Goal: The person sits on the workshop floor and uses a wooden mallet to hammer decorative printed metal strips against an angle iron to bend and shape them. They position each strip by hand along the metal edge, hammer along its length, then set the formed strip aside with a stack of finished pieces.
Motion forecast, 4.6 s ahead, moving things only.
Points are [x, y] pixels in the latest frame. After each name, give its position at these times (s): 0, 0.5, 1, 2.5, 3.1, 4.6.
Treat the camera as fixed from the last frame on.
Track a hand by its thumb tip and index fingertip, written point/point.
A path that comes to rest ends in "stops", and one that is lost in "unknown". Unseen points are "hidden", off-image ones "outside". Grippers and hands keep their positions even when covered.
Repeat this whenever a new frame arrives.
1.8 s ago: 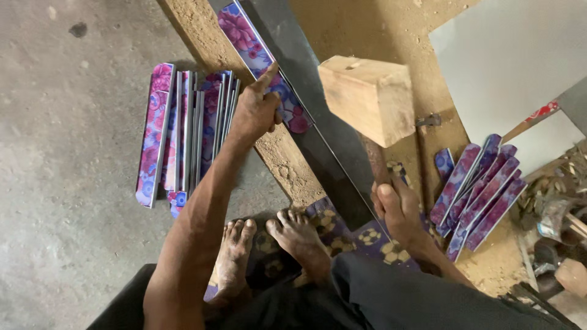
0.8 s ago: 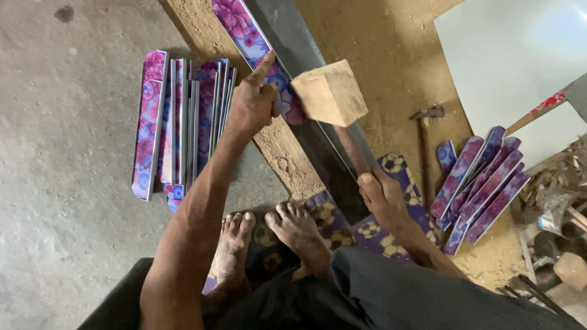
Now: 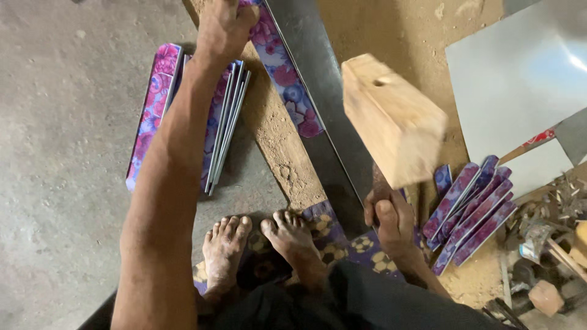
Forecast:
wooden mallet: [391, 130] [365, 117] [402, 112] [348, 72] [341, 74] [449, 193]
purple floral metal strip: [283, 70] [311, 86] [323, 106] [323, 115] [322, 116] [321, 105]
long thin metal rod: [301, 81] [323, 84] [329, 92] [329, 103] stops
left hand: [255, 9]/outside [280, 38]/[285, 1] [294, 56]/[294, 24] [296, 63]/[296, 32] [295, 63]/[296, 35] [287, 57]/[290, 44]
right hand: [385, 196]/[372, 195] [392, 188]/[378, 200] [396, 177]/[383, 189] [381, 142]/[368, 162] [378, 152]/[368, 166] [299, 210]/[304, 204]

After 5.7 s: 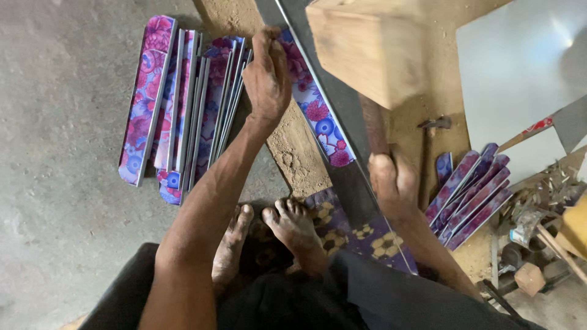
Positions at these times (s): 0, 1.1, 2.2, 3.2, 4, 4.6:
wooden mallet: [369, 64] [441, 118] [446, 120] [444, 133] [430, 17] [425, 50]
purple floral metal strip: [312, 99] [336, 92] hidden hidden hidden hidden
long thin metal rod: [319, 86] [325, 33] [337, 43] [337, 43] [340, 53] [343, 56]
left hand: [270, 42]/[275, 32] [368, 135]/[367, 112] [366, 123]/[365, 106] [363, 119]/[359, 102] [363, 129]/[353, 109] [362, 113]/[358, 105]
right hand: [377, 152]/[371, 161] [397, 177]/[397, 179] [389, 179]/[391, 183] [400, 185]/[404, 182] [419, 110]/[414, 108] [396, 133]/[393, 134]

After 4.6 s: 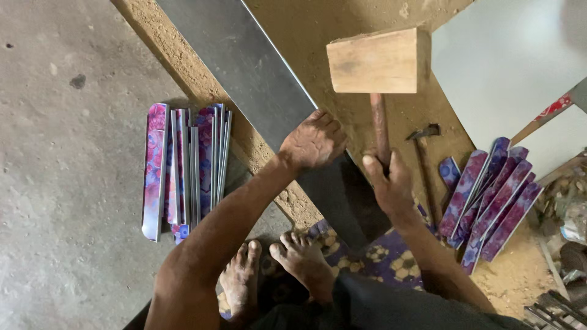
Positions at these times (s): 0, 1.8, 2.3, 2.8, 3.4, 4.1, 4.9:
wooden mallet: [377, 79] [536, 162] [390, 117] [463, 76] [384, 82] [439, 38] [395, 71]
long thin metal rod: [310, 99] [334, 127] [333, 117] [331, 117] [327, 106] [325, 110] [309, 102]
left hand: [341, 144]/[336, 137] [296, 65]/[290, 64] [294, 64]/[288, 63] [299, 63]/[291, 62] [335, 111]/[331, 113] [354, 145]/[346, 147] [323, 167]/[321, 152]
right hand: [371, 158]/[372, 158] [455, 216]/[439, 215] [415, 186]/[411, 183] [409, 159]/[406, 160] [363, 160]/[362, 159] [410, 133]/[400, 135] [394, 149]/[389, 160]

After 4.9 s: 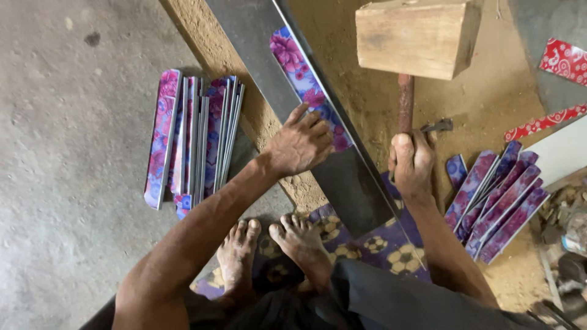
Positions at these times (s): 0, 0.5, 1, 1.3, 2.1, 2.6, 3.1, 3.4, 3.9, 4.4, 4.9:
wooden mallet: [413, 55] [374, 22] [350, 52] [366, 68] [374, 111] [370, 113] stops
purple floral metal strip: [310, 90] [309, 83] [307, 86] [310, 84] [319, 96] [310, 99] [414, 248] [504, 247] hidden hidden hidden
long thin metal rod: [321, 84] [319, 76] [317, 82] [320, 77] [316, 69] [262, 16] [251, 153] [210, 117] [158, 83] [319, 65] [295, 59]
purple floral metal strip: [160, 151] [160, 151] [160, 151] [160, 151] [160, 151] [160, 151] [160, 151] [160, 151] [160, 151] [160, 151] [123, 154]
purple floral metal strip: [164, 124] [164, 124] [164, 124] [164, 124] [164, 124] [164, 124] [164, 124] [164, 124] [164, 124] [164, 124] [113, 128]
left hand: [328, 151]/[328, 137] [314, 104]/[282, 46] [311, 104]/[281, 45] [313, 102]/[283, 42] [321, 112]/[289, 59] [229, 44]/[233, 33] [271, 221]/[265, 218] [268, 211]/[263, 212] [10, 2]/[32, 0] [225, 134]/[198, 107] [121, 131]/[116, 132]
right hand: [403, 136]/[396, 148] [387, 104]/[380, 115] [392, 123]/[387, 136] [401, 139]/[397, 146] [386, 150]/[388, 142] [338, 110]/[335, 113] [426, 246]/[427, 246] [518, 269]/[508, 269] [376, 216]/[377, 204] [383, 199]/[380, 201] [373, 189]/[370, 192]

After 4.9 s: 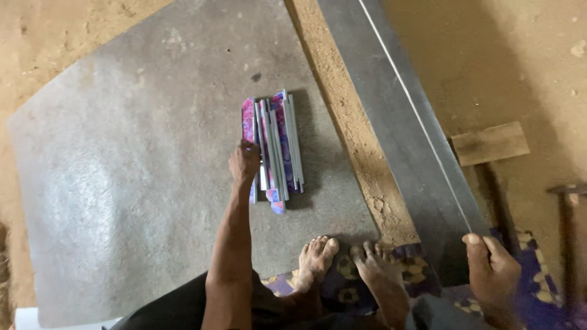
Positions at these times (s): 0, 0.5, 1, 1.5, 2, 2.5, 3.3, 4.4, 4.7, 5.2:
long thin metal rod: [405, 96] [403, 87] [412, 94] [403, 93] [405, 94] [406, 91] [376, 67] [387, 80] [387, 82] [388, 67]
purple floral metal strip: [250, 158] [264, 145] [273, 168] [271, 171] [290, 167] [298, 166] [397, 193] [354, 178] [322, 132] [400, 128]
purple floral metal strip: [249, 138] [254, 120] [269, 142] [268, 147] [284, 142] [297, 135] [431, 159] [363, 181] [345, 172] [345, 172]
left hand: [253, 141]/[250, 140] [267, 132]/[268, 142] [279, 145]/[274, 151] [278, 151]/[274, 159] [291, 152]/[288, 156] [307, 149]/[303, 156] [413, 208]/[417, 187] [348, 153]/[349, 166] [316, 117]/[322, 132] [394, 107]/[393, 119]
right hand: [473, 235]/[469, 238] [464, 233]/[460, 233] [468, 231]/[466, 229] [467, 225]/[468, 227] [468, 222]/[472, 225] [472, 222]/[475, 222] [440, 176]/[433, 182] [385, 176]/[377, 163] [440, 206]/[466, 186] [489, 215]/[490, 208]

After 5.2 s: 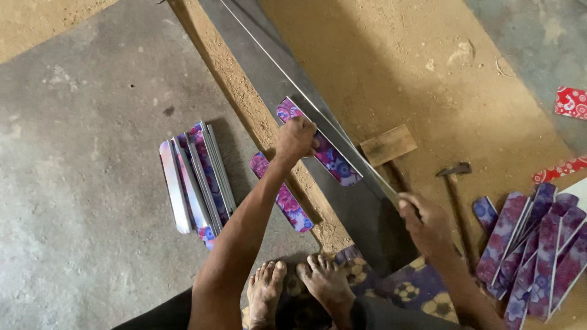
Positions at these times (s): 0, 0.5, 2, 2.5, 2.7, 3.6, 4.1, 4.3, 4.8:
wooden mallet: [391, 156] [391, 156] [392, 139] [374, 174] [356, 171] [368, 188] [392, 186] [363, 185] [379, 187]
long thin metal rod: [298, 90] [290, 95] [297, 110] [294, 123] [299, 124] [310, 139] stops
purple floral metal strip: [319, 142] [316, 141] [310, 141] [300, 145] stops
left hand: [311, 124]/[313, 135] [307, 119]/[288, 113] [312, 153]/[304, 127] [302, 163]/[301, 133] [303, 161]/[303, 132] [302, 161]/[302, 131] [300, 163]/[300, 132] [299, 162]/[299, 132] [296, 146]/[290, 125]
right hand: [404, 205]/[403, 199] [382, 221]/[382, 213] [320, 268]/[321, 253] [402, 243]/[398, 248] [389, 235]/[392, 239] [395, 251]/[395, 240] [399, 247]/[396, 253] [394, 250]/[394, 247] [398, 247]/[402, 251]

